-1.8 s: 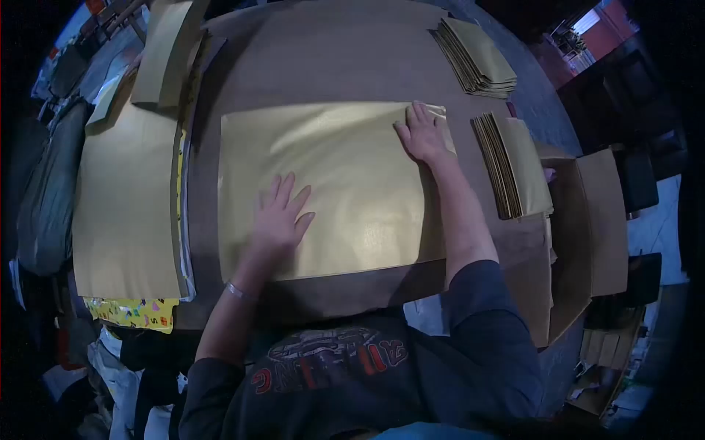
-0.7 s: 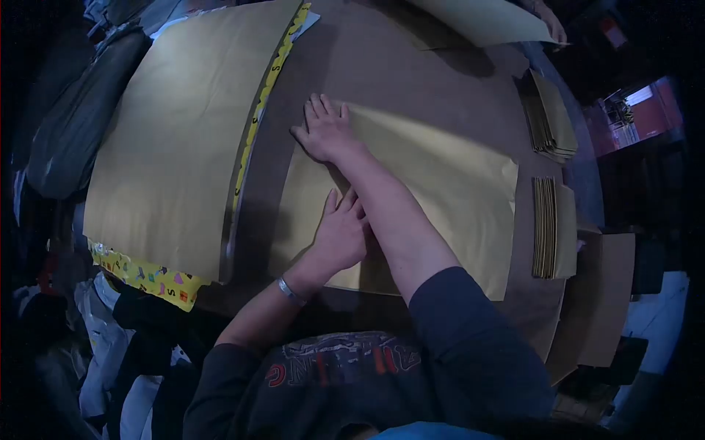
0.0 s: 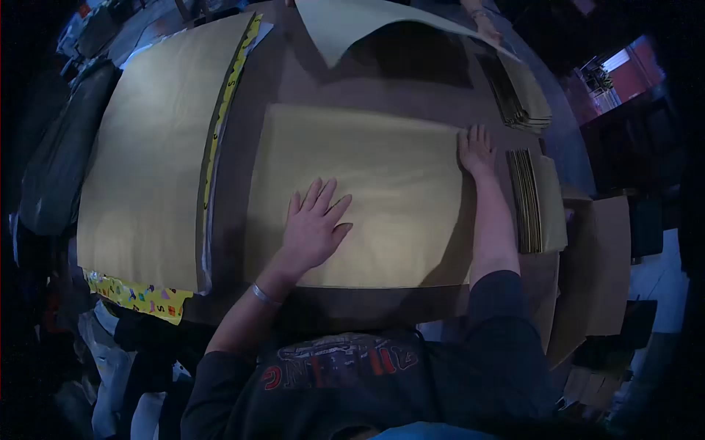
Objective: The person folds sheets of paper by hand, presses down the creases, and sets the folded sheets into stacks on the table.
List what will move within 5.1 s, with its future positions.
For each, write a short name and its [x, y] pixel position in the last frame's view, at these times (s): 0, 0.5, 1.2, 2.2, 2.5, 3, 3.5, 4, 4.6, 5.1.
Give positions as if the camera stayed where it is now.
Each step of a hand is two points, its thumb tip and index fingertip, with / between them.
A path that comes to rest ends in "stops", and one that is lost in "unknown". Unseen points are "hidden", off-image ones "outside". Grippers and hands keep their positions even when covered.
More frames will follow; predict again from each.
gold paper sheet: [369, 198] [369, 194] [366, 191] [477, 130] [500, 163] [399, 227] [378, 239] [374, 229] [380, 225] [380, 224]
left hand: [347, 226]/[345, 198] [346, 226]/[346, 198] [347, 229]/[344, 200] [232, 10]/outside [180, 3]/outside [295, 117]/[298, 108] [304, 178]/[298, 170] [298, 232]/[284, 197] [321, 336]/[323, 324] [306, 272]/[297, 225]
right hand: [460, 134]/[476, 125] [458, 125]/[467, 120] [343, 117]/[355, 111] unknown

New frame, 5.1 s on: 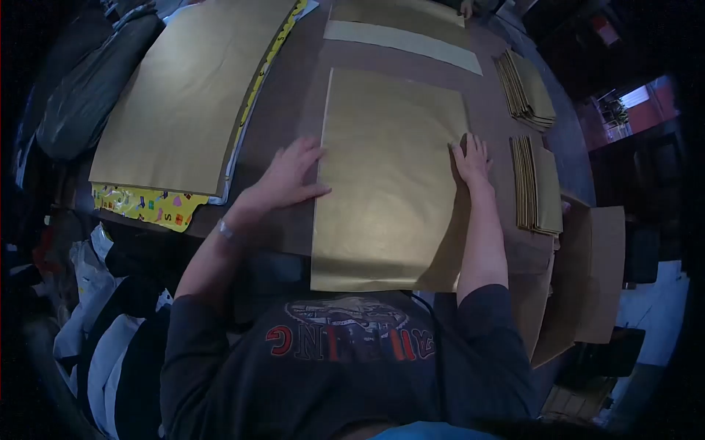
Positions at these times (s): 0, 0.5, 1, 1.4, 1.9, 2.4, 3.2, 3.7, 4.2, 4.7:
gold paper sheet: [391, 178] [391, 173] [395, 171] [393, 174] [393, 175] [393, 175] [395, 183] [381, 190] [374, 210] [372, 149]
left hand: [323, 190]/[322, 148] [338, 137]/[328, 108] [326, 130]/[324, 112] [323, 133]/[327, 114] [324, 135]/[325, 110] [300, 210]/[308, 175] [336, 258]/[341, 250] [309, 258]/[302, 250] [289, 243]/[302, 233] [291, 174]/[295, 178]
right hand: [453, 145]/[470, 134] [411, 121]/[427, 106] [367, 115]/[372, 103] [439, 104]/[460, 102] [369, 87]/[389, 74] [381, 129]/[382, 112] [490, 227]/[491, 210] [457, 219]/[458, 197] [455, 223]/[450, 213] [459, 193]/[460, 198]

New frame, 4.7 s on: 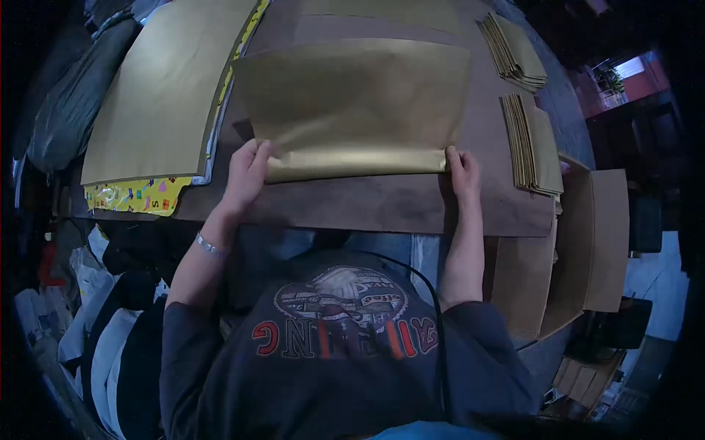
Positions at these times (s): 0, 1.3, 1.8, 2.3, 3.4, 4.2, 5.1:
gold paper sheet: [358, 119] [358, 152] [357, 150] [356, 150] [362, 146] [356, 148] [356, 148]
left hand: [268, 143]/[274, 148] [286, 205]/[283, 173] [287, 203]/[288, 171] [285, 204]/[283, 172] [338, 135]/[333, 104] [391, 196]/[395, 169] [319, 214]/[325, 180]
right hand: [449, 152]/[451, 158] [449, 157]/[455, 167] [448, 156]/[456, 169] [448, 155]/[455, 165] [355, 189]/[364, 156] [424, 172]/[440, 148] [429, 181]/[442, 156]

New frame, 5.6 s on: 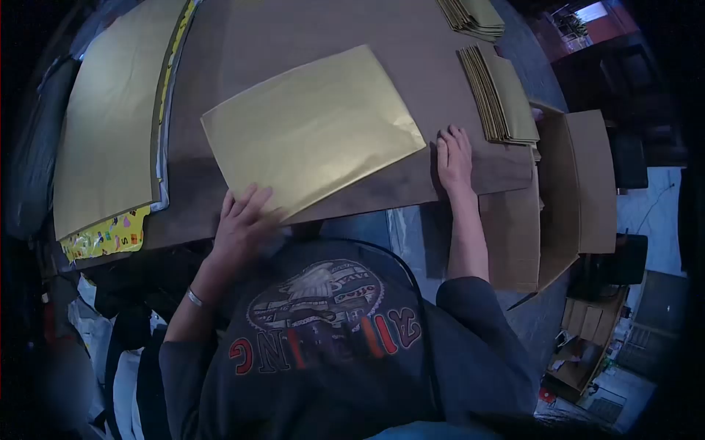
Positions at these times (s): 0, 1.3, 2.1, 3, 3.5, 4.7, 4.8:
gold paper sheet: [314, 130] [260, 137] [279, 136] [292, 144] [295, 154] [284, 122] [283, 125]
left hand: [272, 231]/[280, 214] [288, 222]/[297, 211] [304, 230]/[307, 222] [226, 237]/[193, 191] [234, 200]/[235, 185] [228, 177]/[213, 150] [226, 171]/[214, 152]
right hand: [439, 142]/[443, 132] [357, 128]/[348, 110] [367, 57]/[379, 38] [357, 168]/[337, 147] [365, 178]/[348, 159] [356, 116]/[358, 108] [354, 117]/[358, 109]

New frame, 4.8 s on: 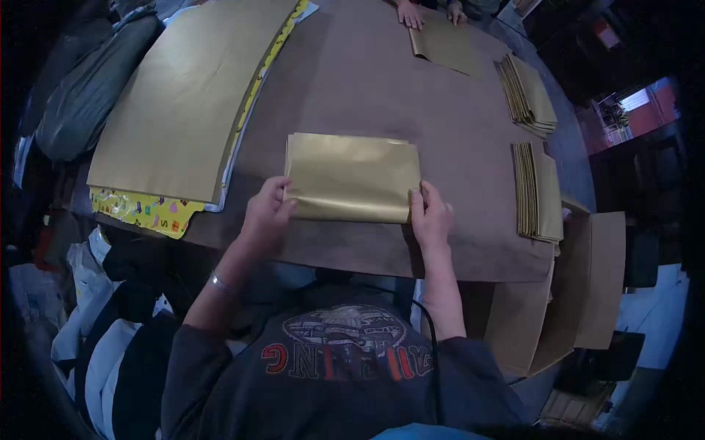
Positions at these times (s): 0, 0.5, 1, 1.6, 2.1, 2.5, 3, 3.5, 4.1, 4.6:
left hand: [293, 204]/[286, 181] [296, 151]/[288, 137] [299, 146]/[300, 140] [298, 146]/[302, 141] [300, 150]/[299, 142] [296, 146]/[296, 137] [338, 198]/[334, 165] [338, 197]/[330, 160] [362, 241]/[368, 206] [369, 247]/[362, 201]
right hand: [418, 192]/[421, 185] [413, 190]/[417, 186] [410, 183]/[417, 185] [410, 176]/[421, 190] [411, 174]/[422, 178] [369, 173]/[376, 148] [366, 171]/[373, 146] [345, 168]/[348, 141] stops

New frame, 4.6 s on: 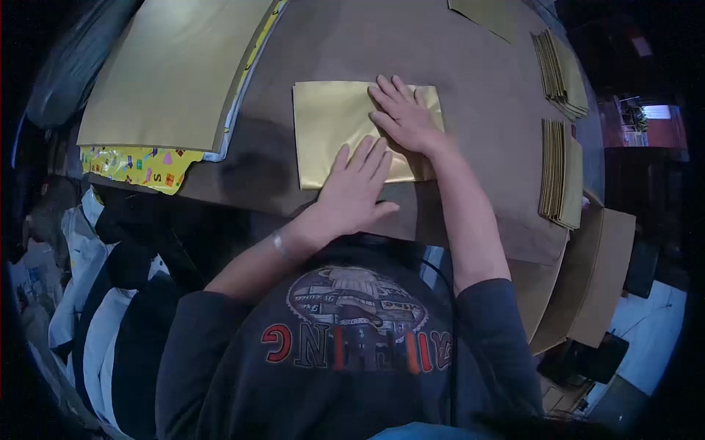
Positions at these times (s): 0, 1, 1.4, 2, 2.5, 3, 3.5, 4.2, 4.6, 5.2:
gold paper sheet: [367, 133] [375, 131] [379, 131] [378, 134] [377, 134] [380, 129] [375, 134] [371, 127] [368, 115] [642, 149]
right hand: [373, 116]/[372, 88] [473, 152]/[484, 136] [451, 172]/[454, 169] [448, 162]/[464, 146] [446, 168]/[462, 148] [367, 177]/[378, 145] [445, 169]/[460, 147] [449, 169]/[436, 145] [446, 154]/[444, 143] [642, 207]/[644, 206]

